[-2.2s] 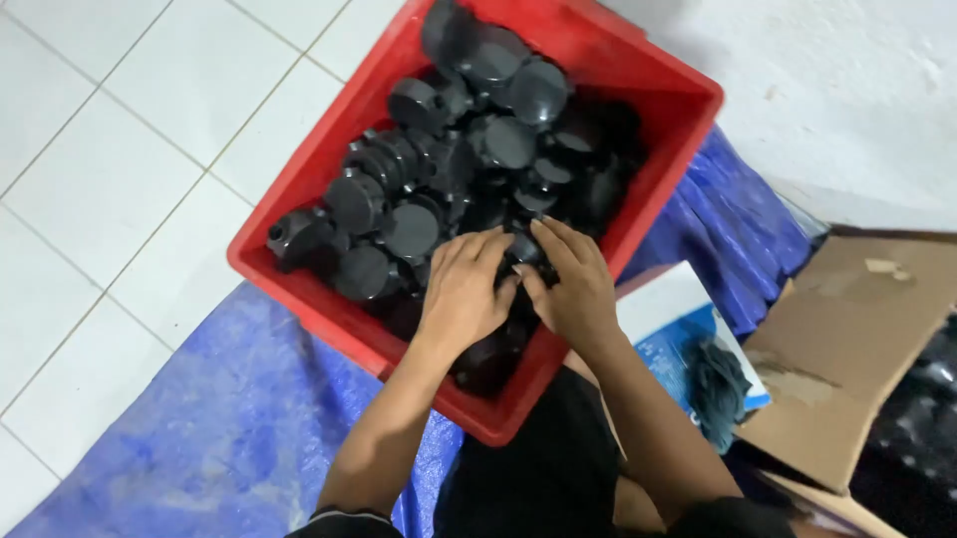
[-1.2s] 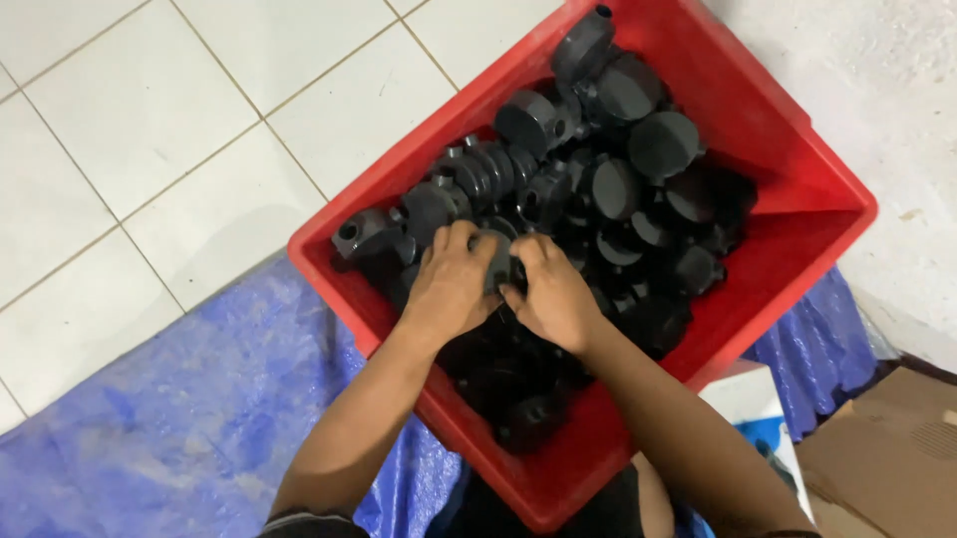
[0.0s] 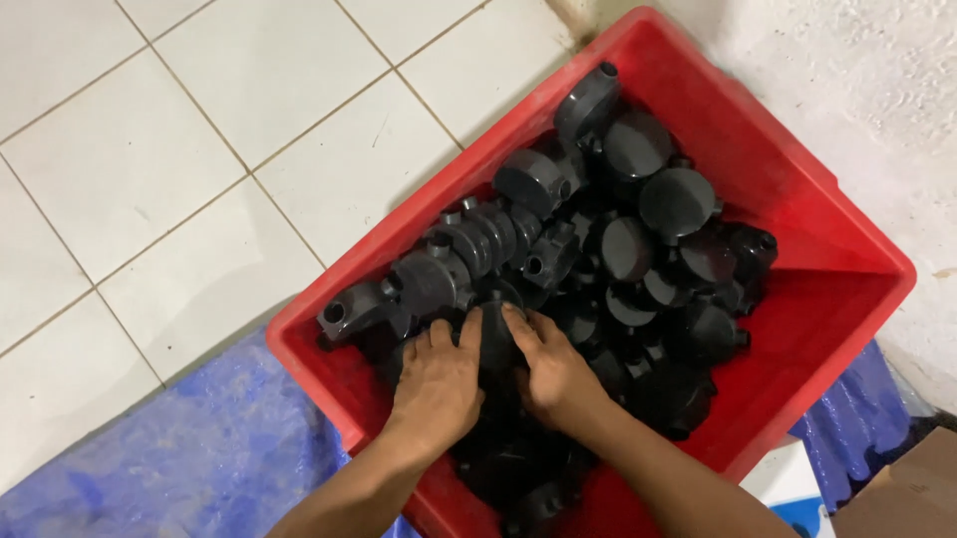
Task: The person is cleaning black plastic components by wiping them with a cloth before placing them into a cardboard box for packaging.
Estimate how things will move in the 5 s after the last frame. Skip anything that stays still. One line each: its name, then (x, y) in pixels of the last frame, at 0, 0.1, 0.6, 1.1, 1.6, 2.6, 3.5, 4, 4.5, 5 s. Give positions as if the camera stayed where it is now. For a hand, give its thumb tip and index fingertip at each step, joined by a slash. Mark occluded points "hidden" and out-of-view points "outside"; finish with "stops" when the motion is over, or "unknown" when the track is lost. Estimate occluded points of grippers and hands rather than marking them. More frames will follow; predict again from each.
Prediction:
round black plastic component: (495, 335) (495, 333) (501, 330) (504, 339) (507, 348) (520, 341) (597, 442) outside outside outside
left hand: (476, 390)/(474, 311) (478, 392)/(471, 309) (481, 394)/(475, 309) (489, 392)/(474, 308) (478, 380)/(484, 309) (504, 385)/(501, 301) (579, 506)/(585, 395) outside/(769, 515) outside outside
right hand: (519, 368)/(508, 307) (515, 366)/(510, 303) (521, 360)/(519, 292) (539, 378)/(519, 296) (533, 388)/(513, 310) (541, 378)/(535, 296) (622, 497)/(625, 396) outside outside outside

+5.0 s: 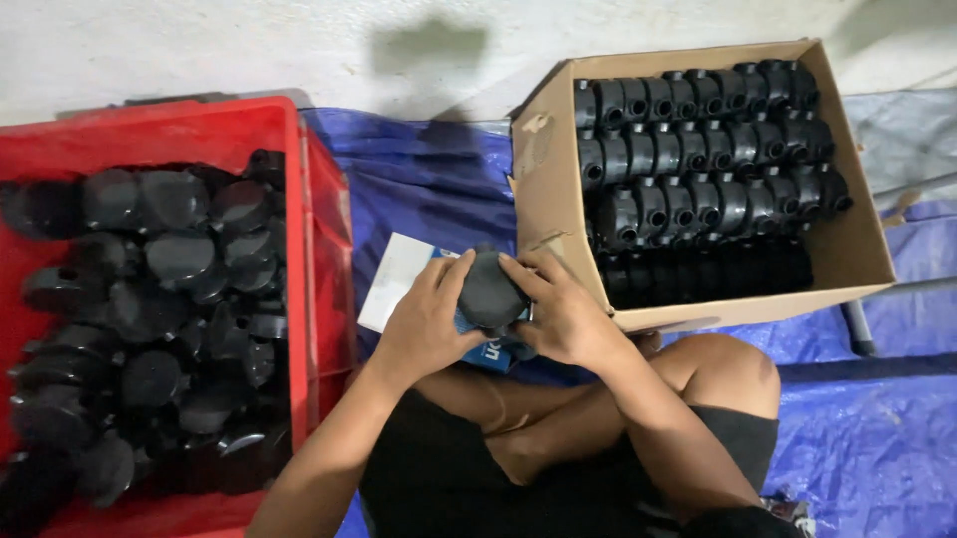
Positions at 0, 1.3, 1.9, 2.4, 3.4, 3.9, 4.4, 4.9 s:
round black plastic component: (490, 291) (466, 303) (468, 317) (471, 313) (466, 318) (465, 313) stops
dark teal cloth: (516, 345) (498, 304) (477, 286) (480, 291) (479, 300) (475, 302) stops
left hand: (487, 334)/(471, 249) (445, 343)/(448, 267) (457, 340)/(458, 283) (463, 338)/(462, 303) (445, 330)/(460, 276) (451, 348)/(464, 278) (449, 339)/(460, 284) (448, 352)/(465, 273)
right hand: (515, 326)/(499, 252) (503, 330)/(493, 270) (481, 319)/(469, 292) (490, 309)/(474, 287) (461, 347)/(450, 308) (474, 324)/(474, 296) (464, 333)/(467, 289) (460, 334)/(464, 290)

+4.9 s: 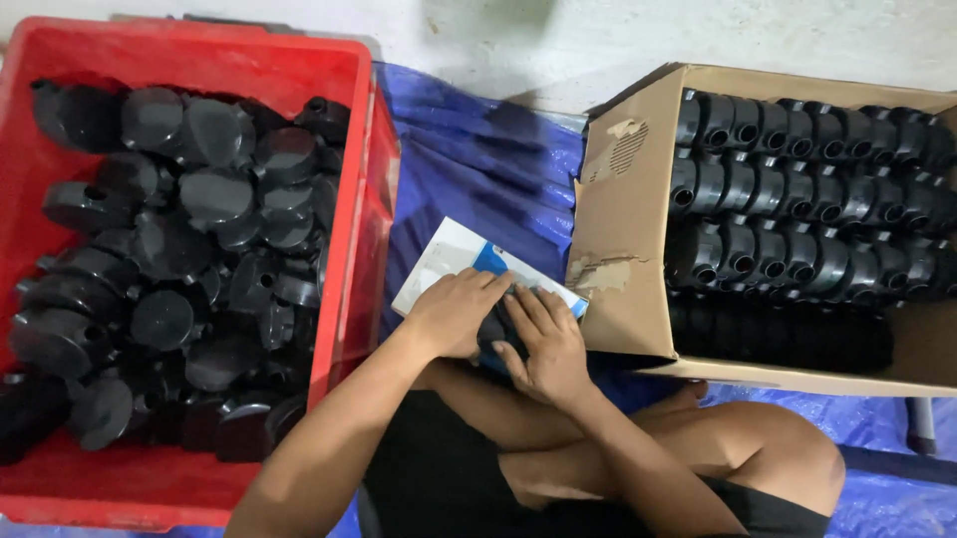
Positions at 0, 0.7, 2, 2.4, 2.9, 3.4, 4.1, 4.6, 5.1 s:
left hand: (474, 358)/(509, 277) (474, 329)/(500, 279) (479, 347)/(509, 278) (476, 341)/(502, 282) (474, 331)/(505, 278) (484, 351)/(503, 281) (474, 362)/(497, 281) (479, 348)/(496, 282) (479, 326)/(494, 289)
right hand: (495, 344)/(508, 297) (482, 367)/(486, 320) (487, 350)/(495, 311) (471, 367)/(480, 324) (483, 358)/(491, 313) (533, 367)/(502, 309) (517, 339)/(498, 301) (503, 345)/(488, 316) (509, 349)/(493, 325)

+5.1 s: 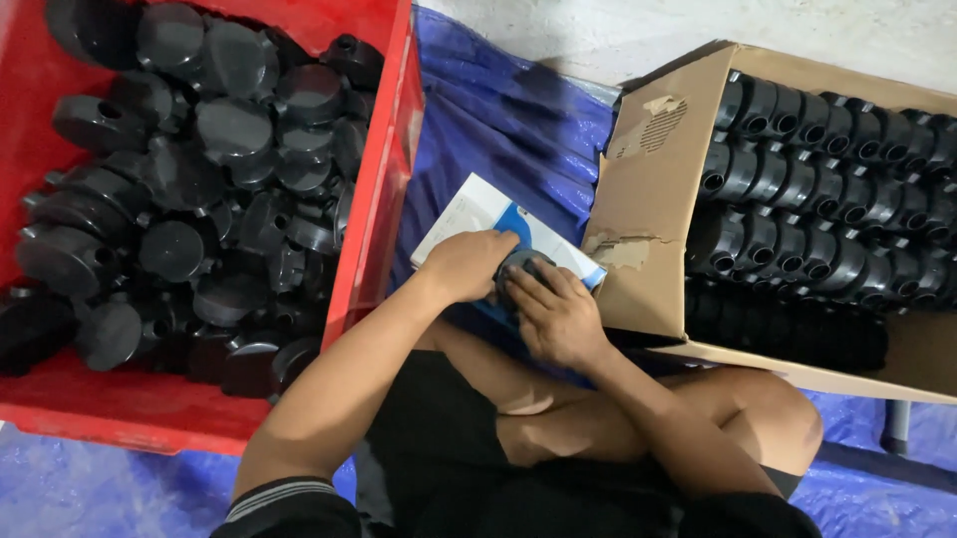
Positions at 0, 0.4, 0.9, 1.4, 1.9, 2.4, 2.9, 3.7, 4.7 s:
dark teal cloth: (531, 271) (548, 268) (540, 271) (535, 272) (527, 282) (539, 277) stops
white and blue carton: (504, 253) (504, 253) (504, 253) (503, 256) (505, 276) stops
left hand: (491, 287)/(509, 252) (498, 293)/(537, 236) (489, 295)/(526, 234) (495, 301)/(526, 220) (484, 264)/(512, 236) (510, 302)/(521, 258) (493, 320)/(522, 259) (496, 304)/(541, 255) (488, 288)/(540, 255)
right hand: (520, 311)/(506, 287) (535, 289)/(528, 265) (515, 315)/(503, 292) (523, 309)/(508, 288) (527, 306)/(511, 285) (532, 296)/(523, 272) (528, 303)/(522, 269) (520, 311)/(527, 276) (505, 327)/(512, 282)

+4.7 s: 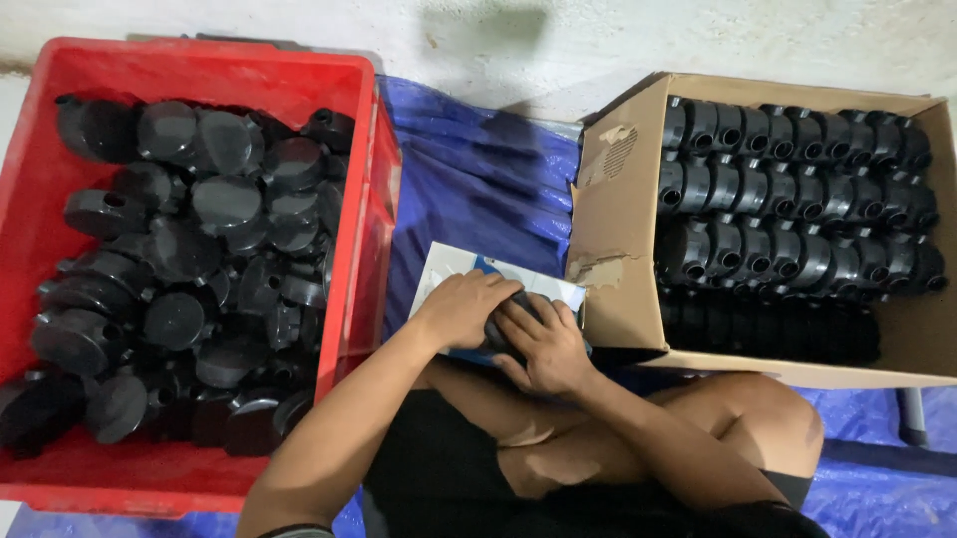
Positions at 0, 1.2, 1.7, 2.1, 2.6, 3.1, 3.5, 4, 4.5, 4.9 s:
left hand: (475, 322)/(520, 285) (485, 340)/(519, 258) (477, 333)/(526, 293) (498, 352)/(528, 273) (496, 338)/(523, 283) (506, 340)/(516, 297) (500, 337)/(514, 292) (487, 332)/(515, 292) stops
right hand: (492, 358)/(495, 313) (488, 372)/(494, 316) (519, 351)/(523, 325) (510, 343)/(518, 286) (502, 382)/(503, 327) (506, 369)/(510, 320) (509, 367)/(516, 326) (513, 350)/(525, 310) (505, 373)/(509, 336) (511, 355)/(520, 321)

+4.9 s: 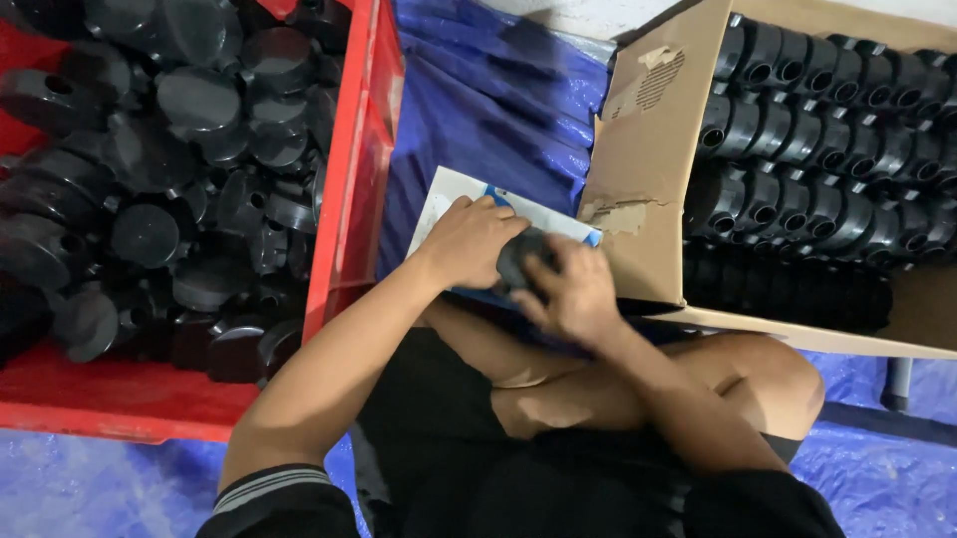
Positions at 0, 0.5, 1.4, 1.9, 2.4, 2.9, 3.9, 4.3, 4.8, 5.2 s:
left hand: (494, 277)/(524, 226) (497, 277)/(522, 229) (510, 295)/(527, 225) (508, 291)/(529, 228) (510, 300)/(529, 229) (512, 300)/(522, 235) (517, 299)/(522, 242) (514, 285)/(516, 245) (509, 290)/(521, 232) (505, 295)/(514, 242)
right hand: (515, 297)/(528, 262) (524, 283)/(528, 259) (539, 280)/(540, 264) (525, 293)/(524, 281) (538, 269)/(544, 263) (537, 263)/(537, 258) (560, 247)/(556, 236) (533, 280)/(529, 272) (537, 274)/(536, 263) (535, 263)/(528, 252)

